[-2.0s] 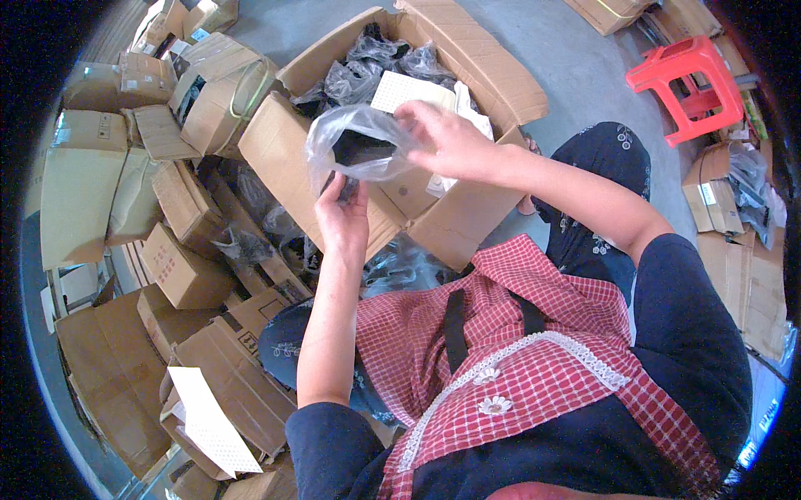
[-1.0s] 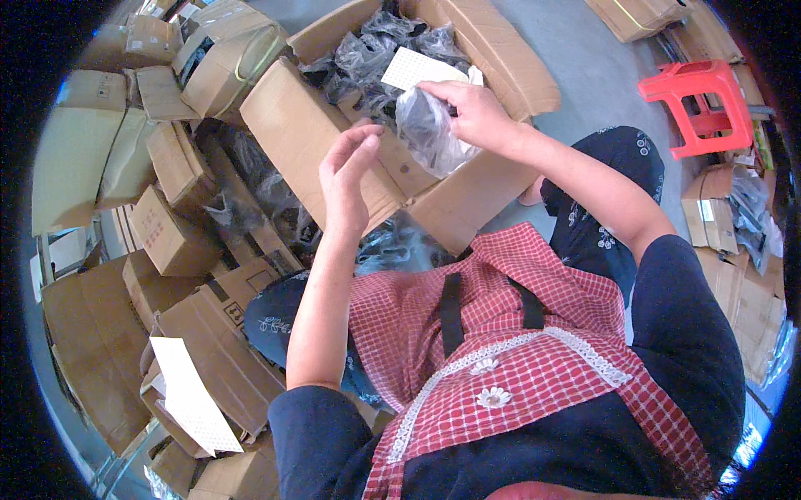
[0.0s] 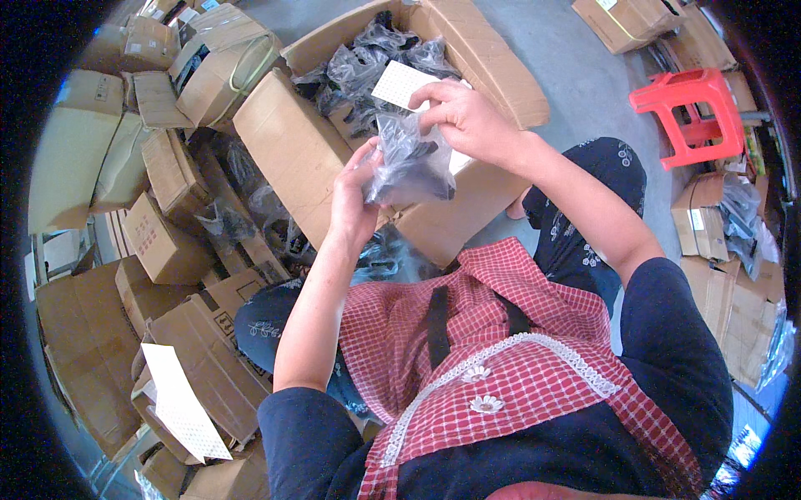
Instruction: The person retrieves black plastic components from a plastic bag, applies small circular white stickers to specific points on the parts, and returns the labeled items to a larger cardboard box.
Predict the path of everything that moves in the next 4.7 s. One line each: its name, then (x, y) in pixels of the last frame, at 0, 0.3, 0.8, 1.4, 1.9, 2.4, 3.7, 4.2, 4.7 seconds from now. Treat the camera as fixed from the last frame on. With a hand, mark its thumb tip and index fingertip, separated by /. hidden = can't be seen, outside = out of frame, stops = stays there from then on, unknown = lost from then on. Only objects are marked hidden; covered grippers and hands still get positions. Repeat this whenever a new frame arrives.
clear plastic bag: (409, 162) (404, 164) (423, 183) (404, 167) (386, 130) (385, 134) hidden hidden hidden
stack of black brackets: (413, 172) (406, 171) (428, 190) (413, 175) (411, 123) (416, 75) (387, 172) (379, 169) (396, 143)
left hand: (375, 154)/(382, 139) (373, 157)/(380, 142) (396, 166)/(403, 152) (377, 161)/(384, 151) (353, 148)/(360, 154) (350, 160)/(352, 168) (353, 156)/(392, 147) (337, 158)/(362, 153) (368, 166)/(382, 147)
right hand: (446, 124)/(420, 121) (444, 135)/(415, 127) (441, 137)/(435, 134) (434, 175)/(413, 154) (439, 125)/(404, 104) (448, 74)/(441, 51) (406, 174)/(399, 210) (403, 154)/(384, 121) (398, 112)/(393, 96)

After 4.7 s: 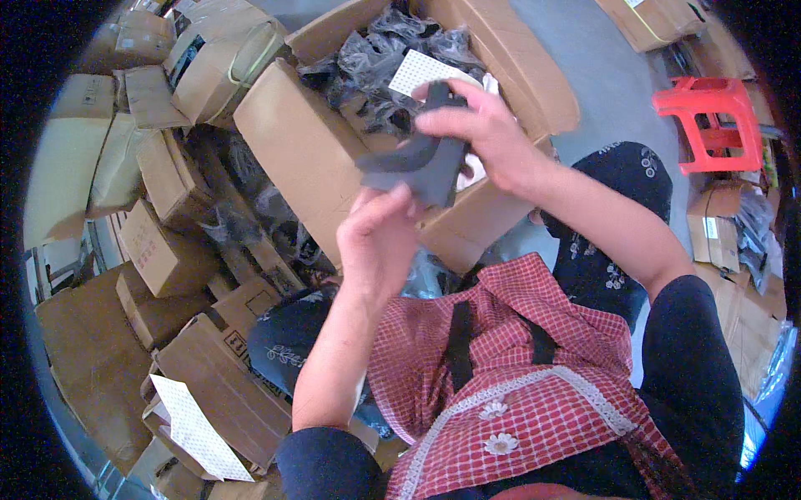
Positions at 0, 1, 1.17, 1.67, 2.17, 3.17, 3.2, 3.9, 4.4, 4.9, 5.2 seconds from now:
stack of black brackets: (423, 156) (427, 155) (405, 139) (411, 160) (404, 215) (408, 214) (409, 213) (403, 196) (383, 188) (383, 180) (390, 177)
sticker sheet with yellow backing: (428, 75) (428, 75) (428, 75) (428, 75) (428, 75) (426, 120) (423, 134) (428, 166) (465, 203) (468, 202) (443, 209)
left hand: (393, 185)/(405, 157) (400, 171)/(402, 160) (400, 172)/(404, 157) (356, 160)/(386, 131) (384, 175)/(412, 157) (401, 188)/(414, 169) (411, 191)/(424, 168) (401, 168)/(400, 156) (386, 165)/(382, 132) (375, 150)/(379, 139) (377, 140)/(386, 137)
right hand: (428, 121)/(419, 98) (414, 88)/(385, 108) (408, 155)/(393, 127) (433, 171)/(398, 140) (420, 210)/(386, 206) (466, 110)/(447, 103) (465, 120)/(446, 113) (412, 147)/(409, 126) (451, 149)/(424, 122) (454, 149)/(439, 142) (418, 203)/(414, 172)

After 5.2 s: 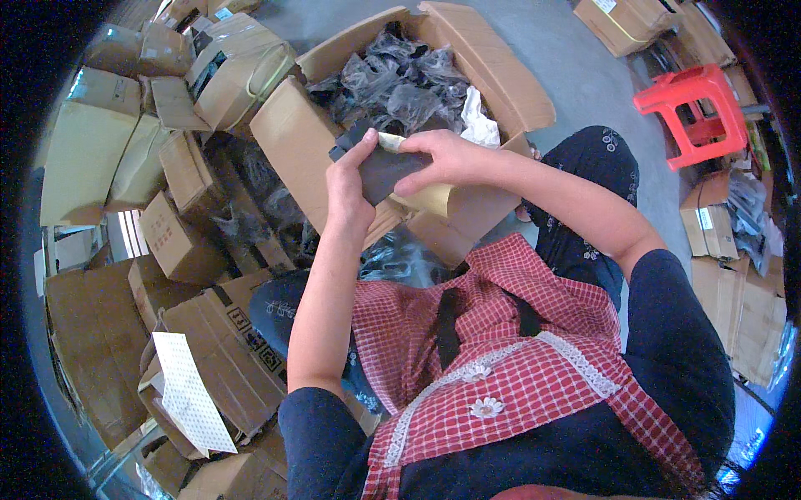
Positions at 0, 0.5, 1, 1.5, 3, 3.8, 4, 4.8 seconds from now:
stack of black brackets: (382, 166) (377, 151) (380, 153) (371, 160) (385, 176) (386, 178) (379, 175) (391, 172)
sticker sheet with yellow backing: (423, 185) (435, 206) (417, 228) (434, 222) (423, 154) (464, 184) (454, 180) (443, 173)
left hand: (370, 136)/(378, 135) (341, 131)/(372, 124) (340, 145)/(408, 123) (350, 153)/(394, 125) (397, 149)/(392, 148) (369, 139)/(391, 145) (360, 140)/(383, 145) (397, 140)/(398, 143)
right hand: (404, 185)/(402, 164) (423, 150)/(396, 144) (416, 150)/(387, 137) (417, 156)/(393, 160) (423, 142)/(415, 128) (423, 137)/(408, 125) (421, 140)/(409, 130) (414, 142)/(433, 132)

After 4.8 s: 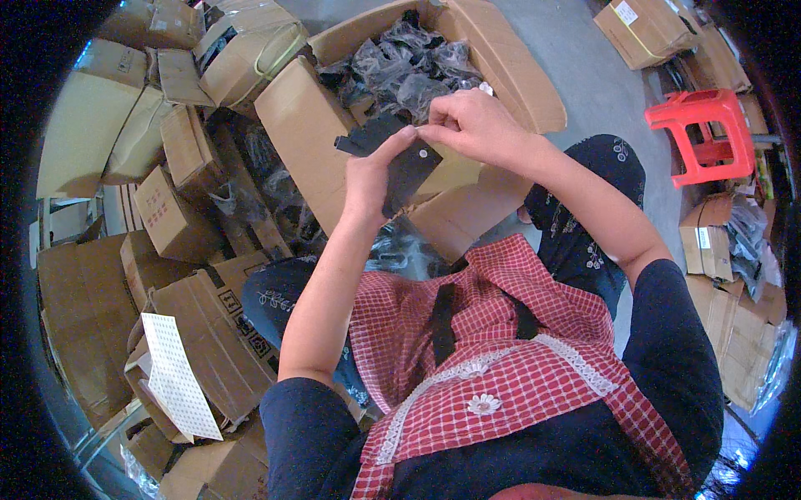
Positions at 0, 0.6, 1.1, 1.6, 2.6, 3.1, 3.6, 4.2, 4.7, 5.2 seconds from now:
stack of black brackets: (398, 162) (395, 168) (394, 164) (396, 173) (394, 160) (397, 172) (397, 178) (399, 177) (398, 181) (401, 162)
sticker sheet with yellow backing: (453, 169) (452, 184) (442, 178) (437, 187) (455, 148) (439, 183) (437, 190) (436, 186) (432, 190) (451, 138)
left hand: (407, 131)/(408, 134) (395, 126)/(408, 133) (393, 129)/(402, 133) (397, 128)/(409, 133) (379, 123)/(391, 129) (395, 128)/(412, 131) (389, 129)/(411, 137) (399, 128)/(419, 127) (396, 130)/(414, 128) (380, 123)/(399, 133)
right hand: (424, 134)/(445, 126) (419, 151)/(445, 143) (421, 145)/(417, 128) (413, 156)/(414, 142) (446, 121)/(434, 110) (419, 160)/(412, 154) (417, 159)/(413, 154) (415, 158)/(410, 150) (416, 172)/(405, 159) (461, 117)/(451, 100)

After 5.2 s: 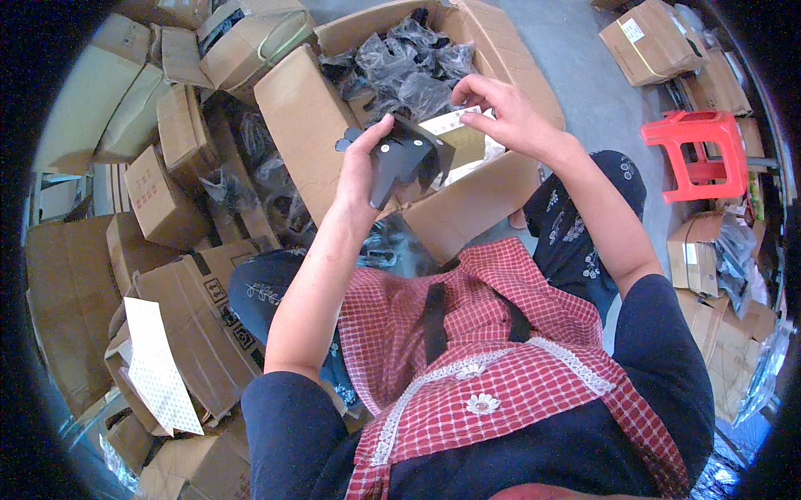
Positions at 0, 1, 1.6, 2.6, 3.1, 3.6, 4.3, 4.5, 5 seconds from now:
stack of black brackets: (403, 157) (408, 180) (420, 187) (426, 189) (427, 176) (405, 164) (415, 181) (417, 172) (454, 204)
sticker sheet with yellow backing: (456, 137) (471, 133) (454, 188) (452, 191) (458, 173) (464, 150) (480, 139) stops
left hand: (385, 116)/(403, 128) (401, 130)/(425, 139) (393, 124)/(438, 138) (389, 125)/(438, 139) (420, 138)/(441, 150) (404, 144)/(417, 144) (432, 153)/(437, 159) (441, 171)/(437, 163) (470, 228)/(467, 203)
right hand: (467, 117)/(458, 100) (413, 170)/(408, 161) (417, 170)/(414, 159) (420, 167)/(418, 154) (447, 101)/(430, 97) (477, 124)/(463, 103) (426, 180)/(423, 166) (429, 189)/(426, 157) (450, 208)/(421, 160)

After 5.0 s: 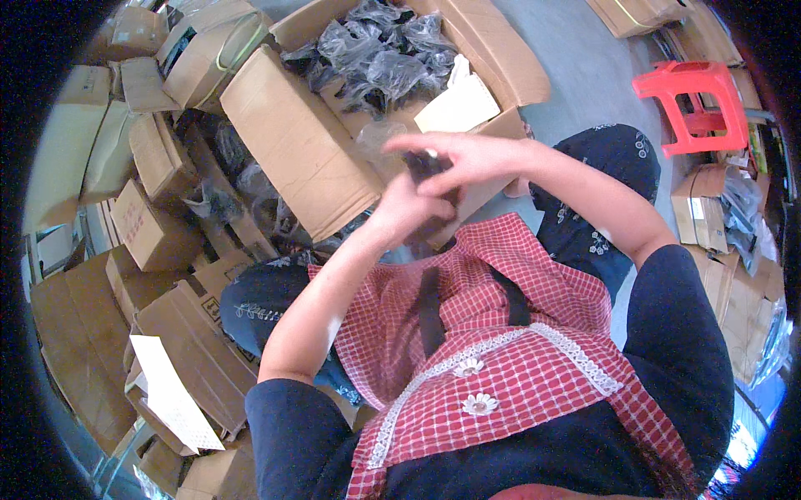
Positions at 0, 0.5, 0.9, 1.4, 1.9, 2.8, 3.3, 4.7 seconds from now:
clear plastic bag: (377, 140) (377, 140) (377, 140) (372, 141) (342, 105) (427, 191) (420, 212) (372, 223)
stack of black brackets: (432, 187) (446, 218) (451, 175) (447, 53) (474, 12) (419, 124) (420, 142) (373, 172)
left hand: (454, 210)/(448, 183) (436, 223)/(463, 200) (377, 164)/(418, 155) (360, 143)/(351, 133) (296, 129)/(297, 130) (375, 180)/(374, 172) (369, 203)/(352, 184) (358, 218)/(354, 214)
right hand: (425, 194)/(389, 148) (438, 217)/(427, 185) (437, 161)/(442, 143) (483, 12)/(453, 16) outside (439, 84)/(427, 85) (436, 96)/(419, 101) (347, 166)/(342, 131)

